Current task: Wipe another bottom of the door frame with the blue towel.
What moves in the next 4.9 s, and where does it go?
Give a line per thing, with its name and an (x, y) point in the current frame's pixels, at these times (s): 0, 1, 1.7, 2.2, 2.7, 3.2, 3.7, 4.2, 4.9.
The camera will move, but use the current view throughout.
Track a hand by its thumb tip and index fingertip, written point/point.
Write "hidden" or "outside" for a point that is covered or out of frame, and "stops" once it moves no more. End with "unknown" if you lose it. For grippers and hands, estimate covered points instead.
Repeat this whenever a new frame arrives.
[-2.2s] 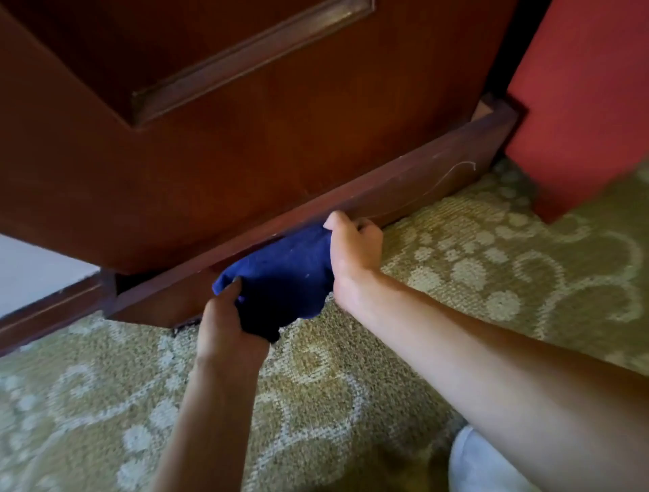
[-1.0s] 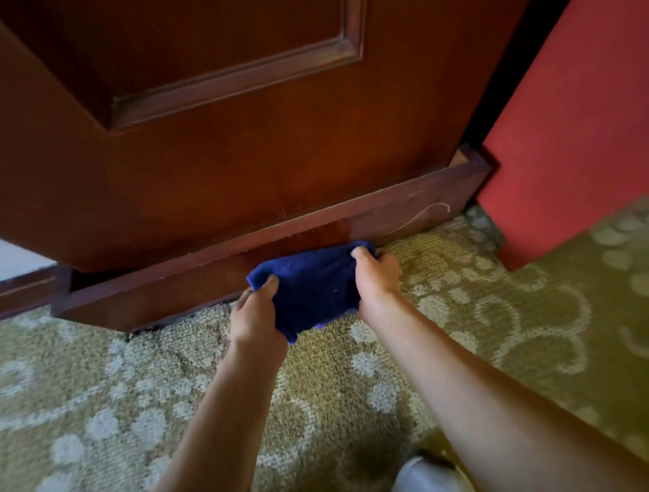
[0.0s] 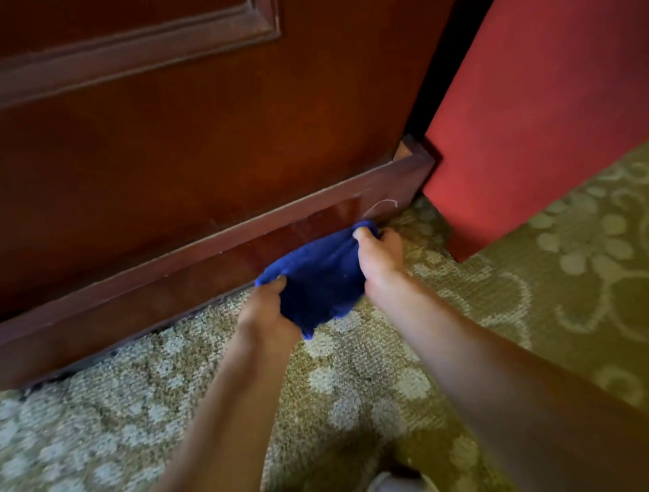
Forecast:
blue towel: (320, 276) (388, 219) (394, 202) (177, 305) outside (233, 295) (200, 335) (156, 351) (364, 231)
left hand: (282, 281)/(292, 282) (366, 223)/(363, 218) (378, 221)/(385, 217) (159, 320)/(192, 276) outside (161, 309)/(173, 318) (135, 352)/(154, 350) (89, 367)/(115, 357) (315, 239)/(321, 237)
right hand: (352, 228)/(356, 230) (432, 170)/(436, 172) (414, 117)/(415, 118) (173, 220)/(182, 212) outside (293, 251)/(297, 260) (244, 283)/(248, 289) (202, 303)/(214, 311) (418, 185)/(423, 189)

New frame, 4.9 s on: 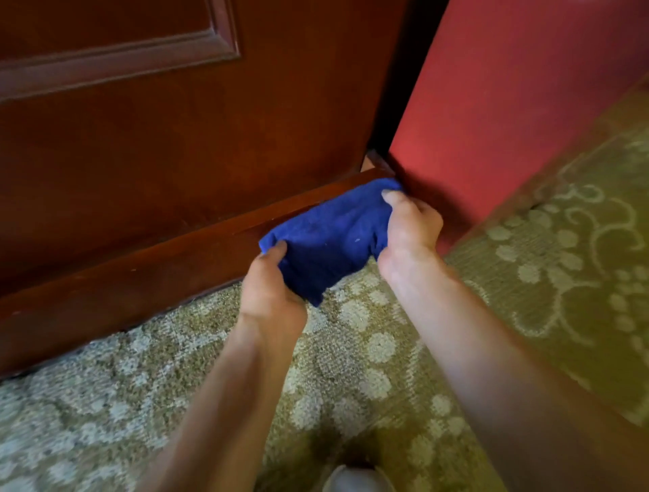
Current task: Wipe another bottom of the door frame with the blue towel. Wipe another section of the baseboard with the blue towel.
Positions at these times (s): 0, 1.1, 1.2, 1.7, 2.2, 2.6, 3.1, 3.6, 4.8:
blue towel: (331, 235) (338, 311) (340, 307) (337, 316) hidden hidden hidden hidden (588, 140)
left hand: (284, 242)/(291, 241) (307, 294)/(296, 309) (308, 291)/(298, 306) (300, 307)/(294, 293) unknown
right hand: (379, 194)/(382, 198) (376, 284)/(383, 294) (378, 281)/(386, 291) (372, 301)/(378, 296) unknown

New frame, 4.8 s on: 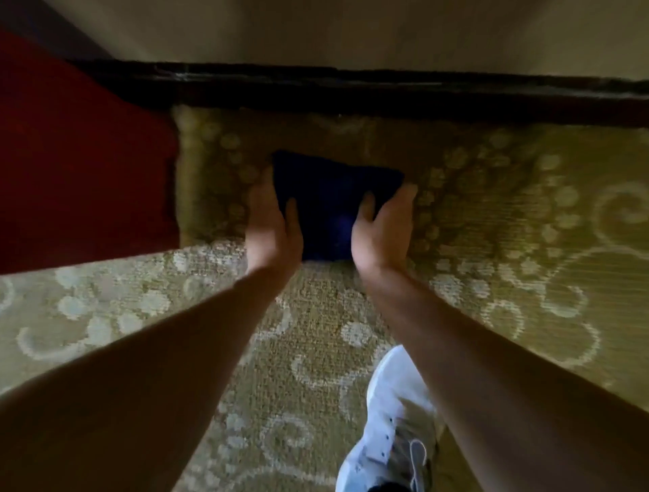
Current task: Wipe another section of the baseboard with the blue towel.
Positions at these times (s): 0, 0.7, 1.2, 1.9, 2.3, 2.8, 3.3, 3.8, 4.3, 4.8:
blue towel: (331, 203) (327, 209) (255, 171) (263, 137) (291, 138) (307, 140) (267, 149) (311, 136) (401, 146) (472, 146)
left hand: (290, 196)/(272, 166) (293, 201)/(277, 174) (192, 135)/(192, 129) (213, 84)/(193, 71) (242, 85)/(236, 84) (274, 88)/(264, 90) (211, 112)/(226, 115) (281, 90)/(269, 92) (382, 93)/(374, 106) (456, 106)/(457, 112)
right hand: (369, 188)/(385, 183) (361, 192)/(375, 189) (291, 142)/(292, 134) (274, 138)/(280, 128) (317, 121)/(322, 121) (336, 113)/(336, 115) (299, 119)/(303, 110) (362, 109)/(370, 107) (455, 131)/(457, 129) (536, 134)/(534, 141)

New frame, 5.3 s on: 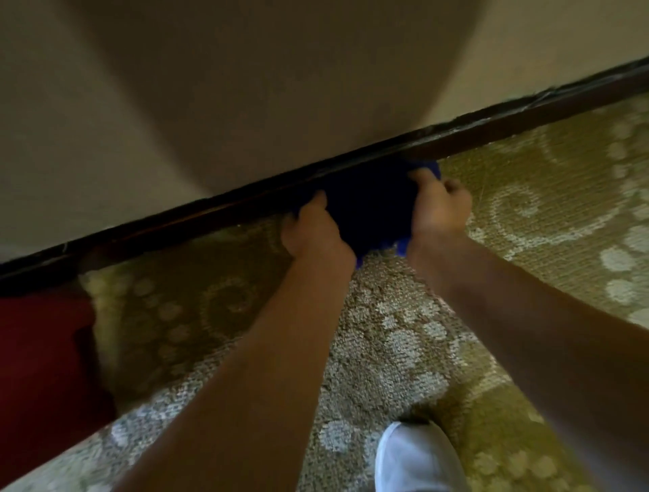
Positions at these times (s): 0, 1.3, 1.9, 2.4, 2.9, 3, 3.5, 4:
blue towel: (369, 207) (306, 232) (308, 231) (361, 210) (386, 200) (329, 213) (416, 192) (476, 169)
left hand: (328, 175)/(317, 192) (270, 224)/(272, 229) (266, 214)/(270, 227) (331, 210)/(326, 203) (352, 200)/(345, 199) (315, 210)/(307, 210) (371, 179)/(374, 181) (428, 155)/(416, 156)
right hand: (407, 180)/(415, 185) (331, 174)/(344, 184) (315, 180)/(327, 186) (387, 155)/(389, 162) (437, 133)/(438, 145) (384, 161)/(391, 168) (470, 168)/(466, 171) (531, 131)/(522, 136)

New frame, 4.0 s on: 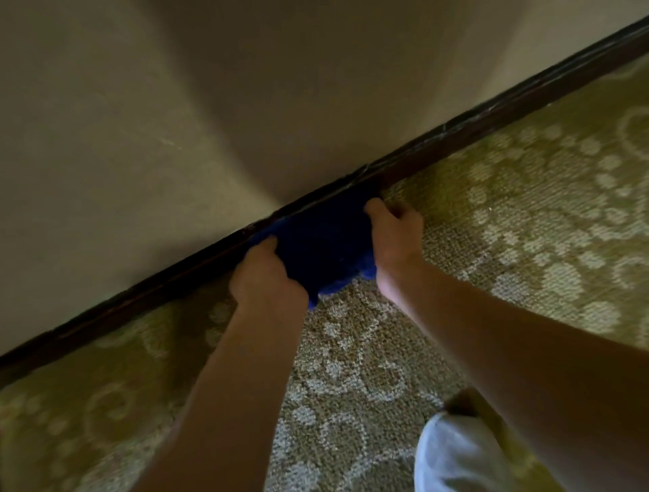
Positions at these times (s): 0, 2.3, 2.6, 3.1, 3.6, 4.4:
blue towel: (324, 243) (283, 271) (364, 218) (356, 325) (424, 253) (426, 221)
left hand: (271, 241)/(275, 234) (249, 278)/(261, 278) (324, 209)/(319, 209) (270, 325)/(265, 307) (348, 248)/(342, 240) (367, 217)/(356, 231)
right hand: (361, 203)/(363, 204) (294, 210)/(303, 210) (397, 156)/(399, 155) (400, 280)/(405, 255) (473, 215)/(472, 211) (452, 176)/(459, 182)

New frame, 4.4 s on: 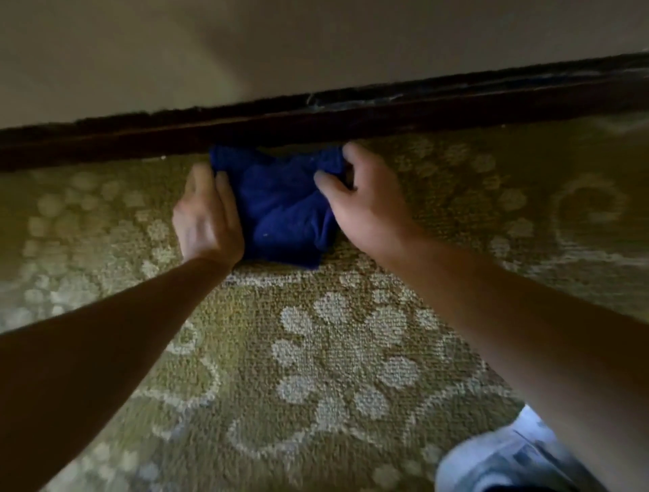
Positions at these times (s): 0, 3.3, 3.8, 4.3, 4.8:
blue towel: (279, 205) (397, 154) (237, 159) (355, 168) (447, 162)
left hand: (212, 172)/(209, 182) (336, 150)/(340, 165) (206, 215)/(198, 193) (295, 154)/(294, 151) (409, 146)/(397, 131)
right hand: (317, 165)/(331, 176) (509, 103)/(518, 120) (319, 111)/(340, 125) (423, 142)/(432, 133) (541, 109)/(546, 110)

